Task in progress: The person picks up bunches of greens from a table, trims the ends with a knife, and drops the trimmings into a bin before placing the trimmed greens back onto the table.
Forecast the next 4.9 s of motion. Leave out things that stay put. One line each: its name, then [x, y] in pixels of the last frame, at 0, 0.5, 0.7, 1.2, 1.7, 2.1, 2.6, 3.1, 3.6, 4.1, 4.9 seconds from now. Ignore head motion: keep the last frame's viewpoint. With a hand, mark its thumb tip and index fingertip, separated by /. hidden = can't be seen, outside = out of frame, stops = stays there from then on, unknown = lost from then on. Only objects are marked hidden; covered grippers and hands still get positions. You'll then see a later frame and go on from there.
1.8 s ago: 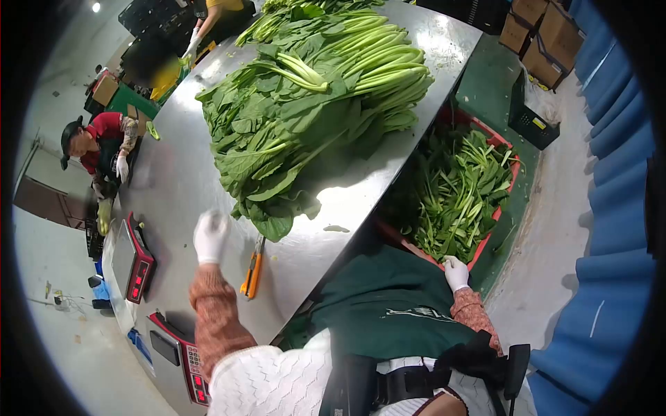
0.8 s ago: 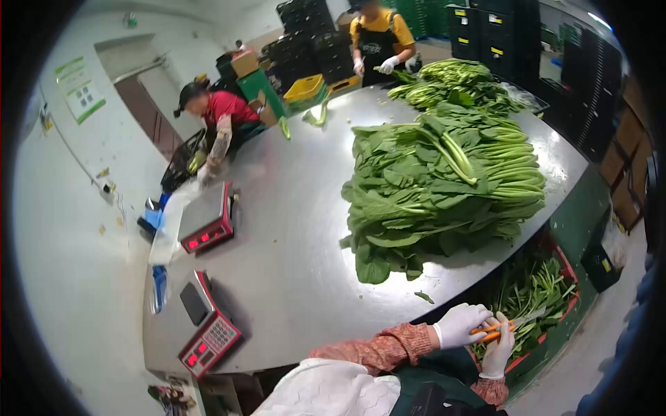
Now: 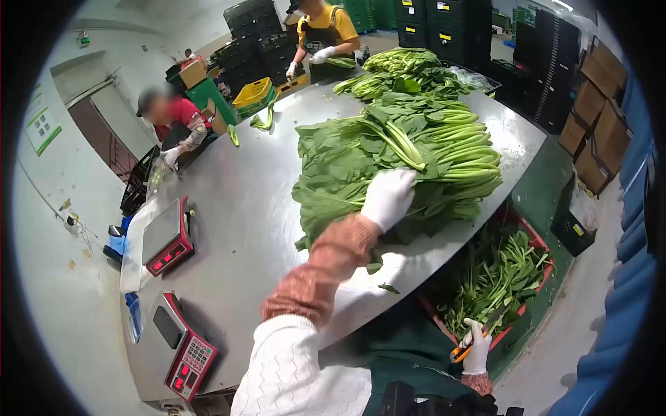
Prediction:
orange-handled knife: [479, 333] [468, 335] [473, 341] [486, 329] [527, 314] [548, 288] [522, 298] [520, 302] [514, 289] [531, 273] [521, 203]
small bunch of leafy greens: [398, 144] [384, 132] [381, 135] [458, 288] [454, 289] [461, 275] [467, 279] [484, 278] [489, 283] [492, 289] [443, 233]
left hand: [410, 190]/[415, 175] [409, 164]/[413, 161] [406, 159]/[409, 152] [497, 290]/[511, 262] [493, 294]/[494, 277] [492, 269]/[491, 258] [493, 279]/[491, 274] [492, 290]/[484, 275] [497, 287]/[497, 280] [509, 296]/[518, 270] [451, 214]/[449, 218]
right hand: [476, 322]/[468, 323] [473, 319]/[466, 325] [476, 322]/[469, 331] [493, 317]/[493, 308] [518, 299]/[515, 294] [541, 285]/[546, 271] [518, 295]/[517, 284] [515, 301]/[518, 285] [512, 292]/[514, 287] [514, 280]/[513, 273] [518, 180]/[512, 180]

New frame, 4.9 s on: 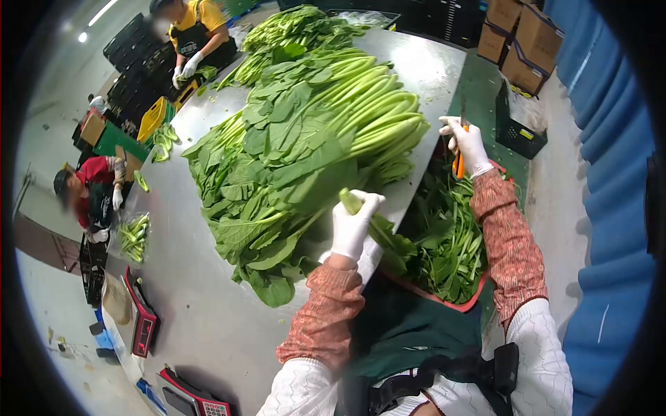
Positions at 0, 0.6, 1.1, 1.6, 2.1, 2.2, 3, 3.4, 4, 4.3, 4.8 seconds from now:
orange-handled knife: [461, 146] [412, 85] [433, 145] [408, 74] [592, 174] [581, 222] [538, 210] [513, 212] [450, 179] [437, 186] [486, 241]
small bunch of leafy greens: [375, 224] [348, 227] [328, 261] [315, 283] [482, 291] [511, 239] [480, 259] [469, 257] [383, 256] [367, 211] [429, 232]
large bundle of leafy greens: [333, 120] [334, 129] [335, 151] [345, 141] stops
left hand: [376, 197]/[376, 201] [334, 205]/[338, 197] [305, 243]/[309, 234] [303, 265]/[301, 249] [488, 241]/[515, 191] [506, 229]/[517, 190] [497, 237]/[496, 225] [493, 240]/[494, 209] [397, 242]/[393, 234] [378, 207]/[385, 184] [432, 232]/[443, 216]
right hand: [450, 120]/[442, 121] [405, 100]/[396, 101] [419, 137]/[412, 139] [381, 75]/[388, 75] [550, 185]/[558, 153] [549, 224]/[560, 189] [521, 232]/[511, 194] [495, 227]/[494, 214] [438, 183]/[442, 171] [410, 194]/[420, 187] [478, 233]/[477, 217]

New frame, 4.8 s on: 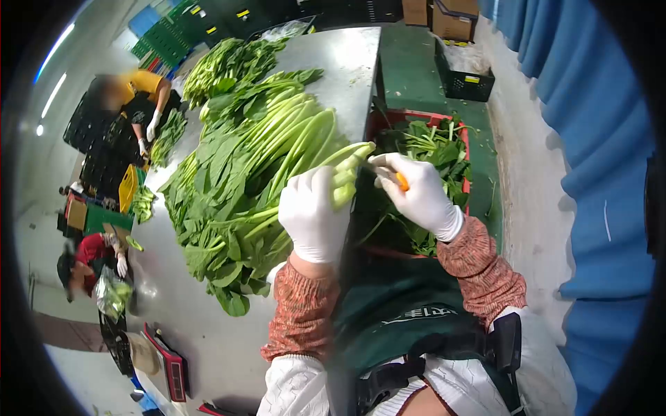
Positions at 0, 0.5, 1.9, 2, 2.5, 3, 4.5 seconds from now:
orange-handled knife: [398, 177] [409, 171] [389, 153] [395, 152] [444, 151] [440, 177] [356, 131]
small bunch of leafy greens: [328, 187] [269, 245] [347, 186] [356, 184] [361, 182] [242, 217] [322, 235]
left hand: [336, 187]/[331, 168] [231, 223]/[220, 204] [366, 204]/[363, 185] [373, 202]/[371, 182] [334, 166]/[333, 141] [166, 234]/[162, 212] [285, 202]/[327, 162]
right hand: [385, 172]/[378, 159] [392, 169]/[389, 172] [385, 153]/[374, 140] [397, 152]/[385, 139] [438, 149]/[439, 153] [434, 185]/[433, 190] [334, 161]/[312, 142]

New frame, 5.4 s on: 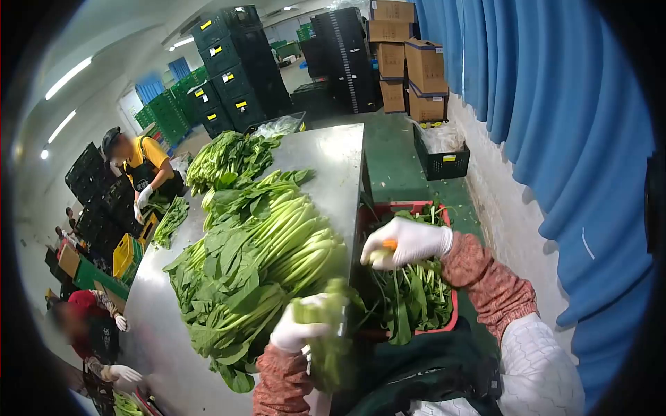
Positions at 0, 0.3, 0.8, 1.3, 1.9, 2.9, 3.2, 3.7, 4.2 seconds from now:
orange-handled knife: [385, 244] [406, 232] [434, 277] [415, 283] [412, 289] [420, 294] [423, 292] [396, 283] [345, 292]
small bunch of leafy greens: [326, 333] [238, 374] [212, 374] [159, 343] [159, 343] [159, 343] hidden hidden hidden
left hand: [327, 328]/[336, 313] [182, 358]/[167, 327] [182, 402]/[180, 397] [188, 356]/[186, 355] [250, 325]/[234, 311] outside/[215, 413] outside outside [261, 316]/[260, 308]
right hand: [378, 267]/[368, 258] [396, 244]/[392, 220] [421, 273]/[419, 270] [406, 287]/[405, 285] [403, 296]/[401, 293] [412, 298]/[411, 295] [414, 296]/[412, 292] [385, 285]/[381, 281] [334, 298]/[329, 294]

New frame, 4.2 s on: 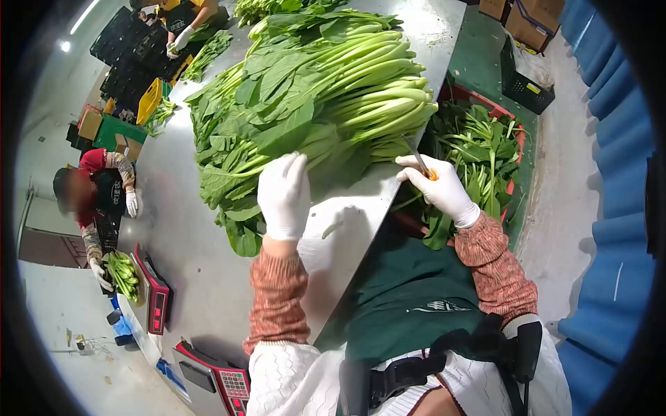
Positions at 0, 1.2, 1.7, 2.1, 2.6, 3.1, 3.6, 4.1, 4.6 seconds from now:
orange-handled knife: [425, 168] [360, 194] [429, 208] [448, 195] [505, 168] [433, 206] [435, 170] [433, 169] [490, 140]
small bunch of leafy greens: [276, 172] [284, 203] [355, 210] [355, 216] [278, 249] [312, 210] [366, 222] [352, 216] [318, 238]
long-stemmed green leaf: hidden hidden hidden hidden [438, 202] [485, 186] [485, 186] hidden hidden
broad green leaf with stem: hidden hidden hidden hidden [382, 211] [382, 211] [399, 209] hidden hidden
long-stemmed green leaf: hidden hidden hidden hidden hidden hidden hidden [390, 208] [461, 202]
left hand: [301, 168]/[304, 156] [327, 201]/[322, 170] [393, 201]/[397, 173] [397, 197]/[403, 177] [326, 229]/[313, 211] [347, 195]/[344, 181] [369, 205]/[370, 185] [354, 196]/[352, 161] [288, 182]/[310, 160]
right hand: [409, 171]/[401, 163] [340, 205]/[346, 197] [421, 203]/[421, 186] [429, 191]/[419, 193] [490, 162]/[498, 152] [422, 203]/[421, 193] [433, 170]/[432, 166] [405, 175]/[391, 154] [473, 130]/[480, 113]

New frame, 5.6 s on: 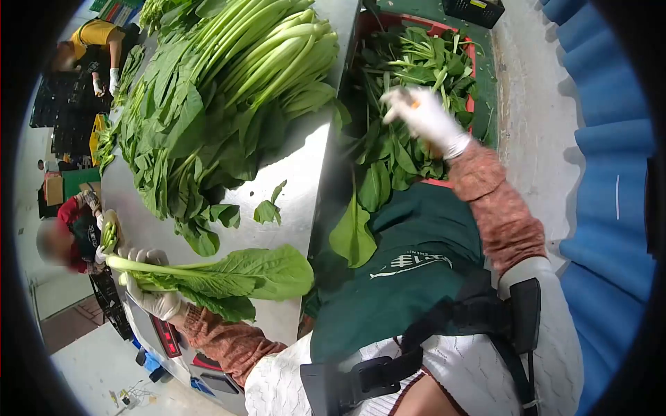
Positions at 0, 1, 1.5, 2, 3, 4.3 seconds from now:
orange-handled knife: [408, 99] [366, 176] [440, 115] [398, 88] outside [322, 82]
small bunch of leafy greens: [213, 279] [220, 280] [176, 253] [124, 223] stops
small bunch of leafy greens: hidden hidden hidden [205, 103] [190, 82] [180, 162]
loose green leaf: [353, 231] [350, 215] hidden hidden hidden hidden
left hand: [132, 279]/[119, 249] [146, 289]/[143, 270] [153, 304]/[153, 295] [159, 167]/[156, 160] [239, 115]/[221, 92] [250, 127]/[239, 91]
right hand: [389, 101]/[385, 99] [358, 186]/[357, 182] [429, 113]/[429, 111] [381, 92]/[375, 88] [263, 12]/[273, 11] [279, 98]/[273, 93]

